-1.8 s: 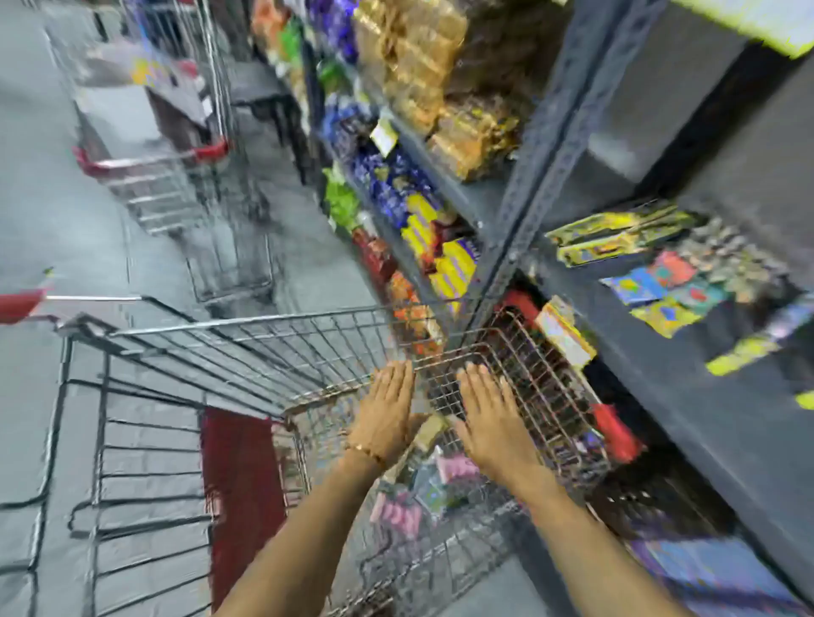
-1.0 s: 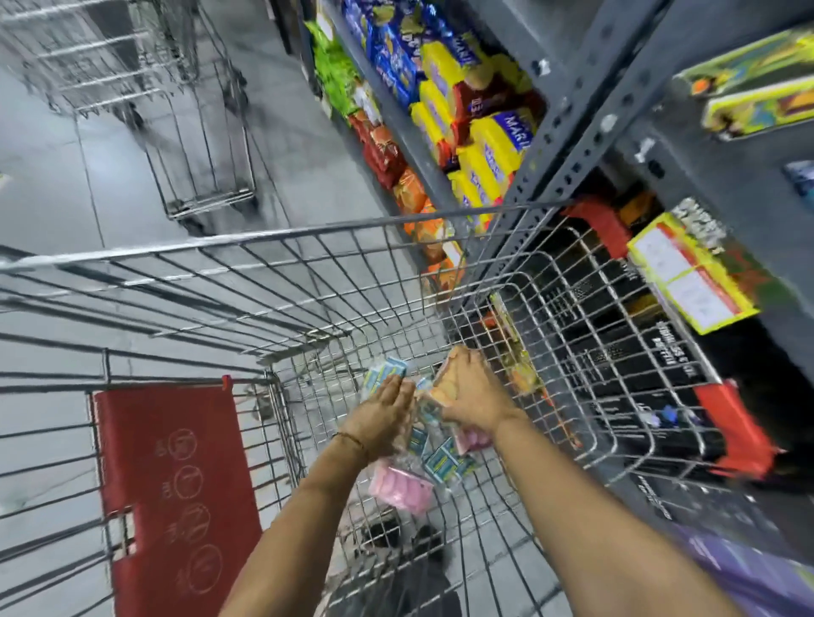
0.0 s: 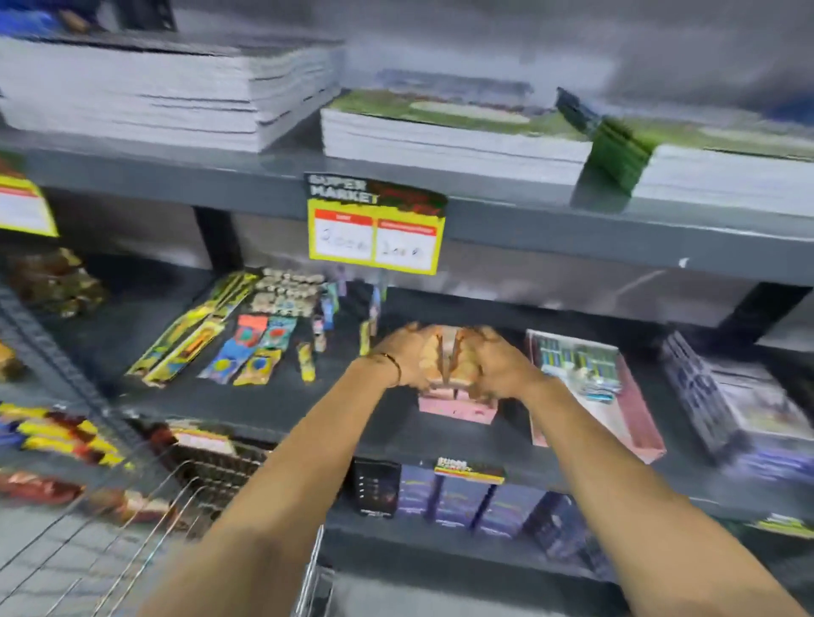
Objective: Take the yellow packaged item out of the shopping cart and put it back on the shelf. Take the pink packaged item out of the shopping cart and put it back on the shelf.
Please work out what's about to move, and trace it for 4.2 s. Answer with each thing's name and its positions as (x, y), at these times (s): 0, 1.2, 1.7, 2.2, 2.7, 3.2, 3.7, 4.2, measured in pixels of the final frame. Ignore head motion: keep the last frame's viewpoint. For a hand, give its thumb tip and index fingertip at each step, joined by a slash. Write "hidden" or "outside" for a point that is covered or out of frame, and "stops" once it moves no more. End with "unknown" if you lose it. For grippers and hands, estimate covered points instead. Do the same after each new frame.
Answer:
yellow packet: (464, 360) (457, 375) (457, 375) (457, 375) (457, 375) (457, 375) (457, 375) hidden
pink packet: outside outside outside outside outside outside (286, 387) (443, 358)
pink packet: (240, 615) (240, 615) (240, 615) outside outside (167, 589) (328, 393) (475, 362)
left hand: (428, 392)/(435, 327) (340, 408)/(305, 348) outside outside outside outside/(103, 598) (306, 421)/(286, 354) (443, 372)/(444, 346)
right hand: (467, 395)/(462, 331) (359, 395)/(346, 344) (200, 612)/(175, 580) outside/(225, 575) outside/(178, 589) outside/(155, 548) (335, 426)/(325, 347) (488, 385)/(476, 358)

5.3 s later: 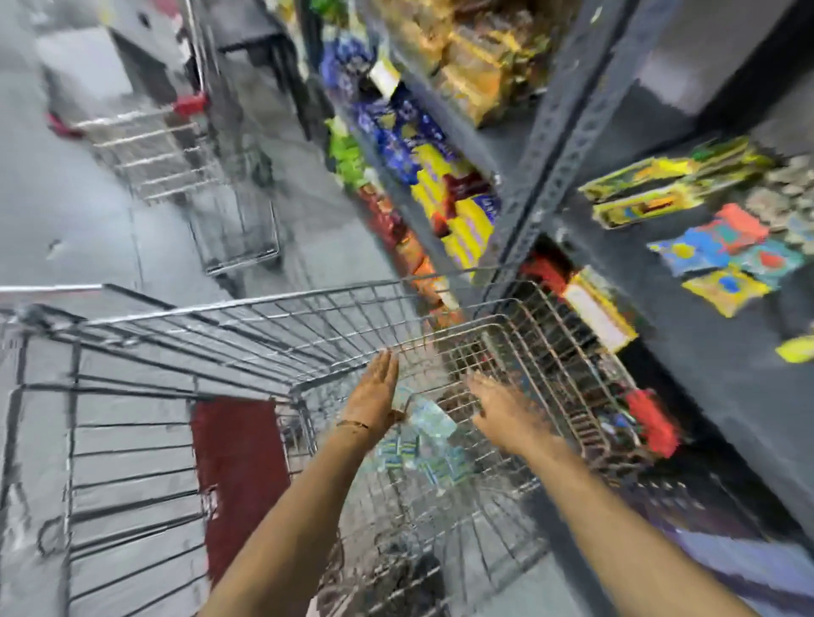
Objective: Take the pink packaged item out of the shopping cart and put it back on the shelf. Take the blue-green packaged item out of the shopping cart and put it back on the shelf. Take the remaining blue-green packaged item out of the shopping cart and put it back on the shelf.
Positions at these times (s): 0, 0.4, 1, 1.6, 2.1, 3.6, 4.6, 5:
blue-green packet: hidden (397, 412) (401, 403) (600, 382) outside hidden hidden hidden
blue-green packet: (431, 419) (424, 422) (428, 408) (657, 403) outside hidden hidden hidden
left hand: (403, 406)/(393, 347) (385, 418)/(406, 380) (400, 411)/(402, 371) (594, 418)/(626, 339) outside outside (393, 450)/(393, 406) (397, 447)/(394, 420)
right hand: (479, 407)/(462, 372) (444, 419)/(408, 404) (442, 412)/(425, 377) (683, 443)/(701, 363) outside outside (446, 454)/(430, 428) (443, 466)/(422, 444)

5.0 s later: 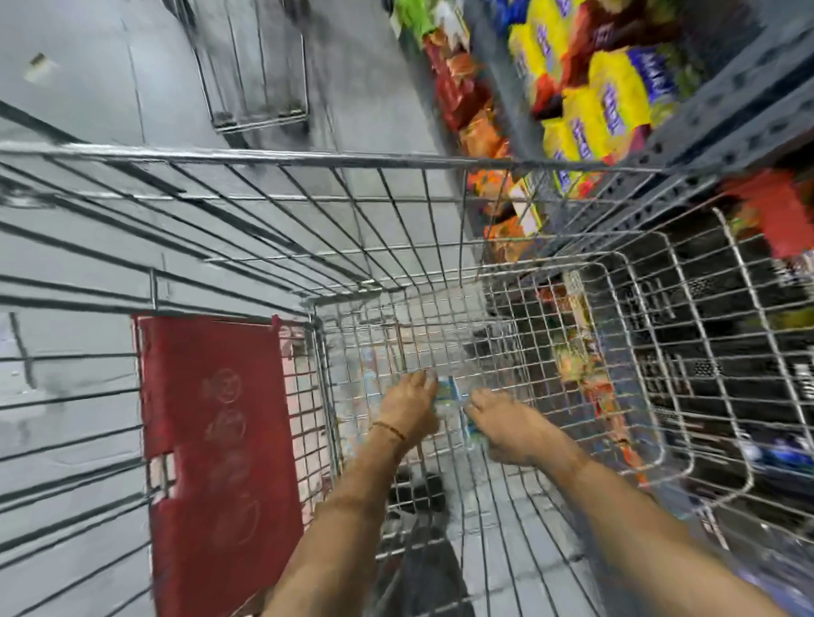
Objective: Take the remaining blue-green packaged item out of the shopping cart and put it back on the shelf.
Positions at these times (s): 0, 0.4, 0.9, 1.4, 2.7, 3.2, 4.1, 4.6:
blue-green packet: (444, 393) (438, 395) (470, 373) outside hidden hidden hidden hidden
blue-green packet: (473, 427) (474, 397) (522, 381) outside hidden hidden hidden hidden
left hand: (434, 402)/(434, 367) (428, 409)/(436, 349) (461, 405)/(470, 334) outside unknown
right hand: (490, 438)/(466, 403) (504, 399)/(471, 355) (538, 412)/(534, 344) unknown

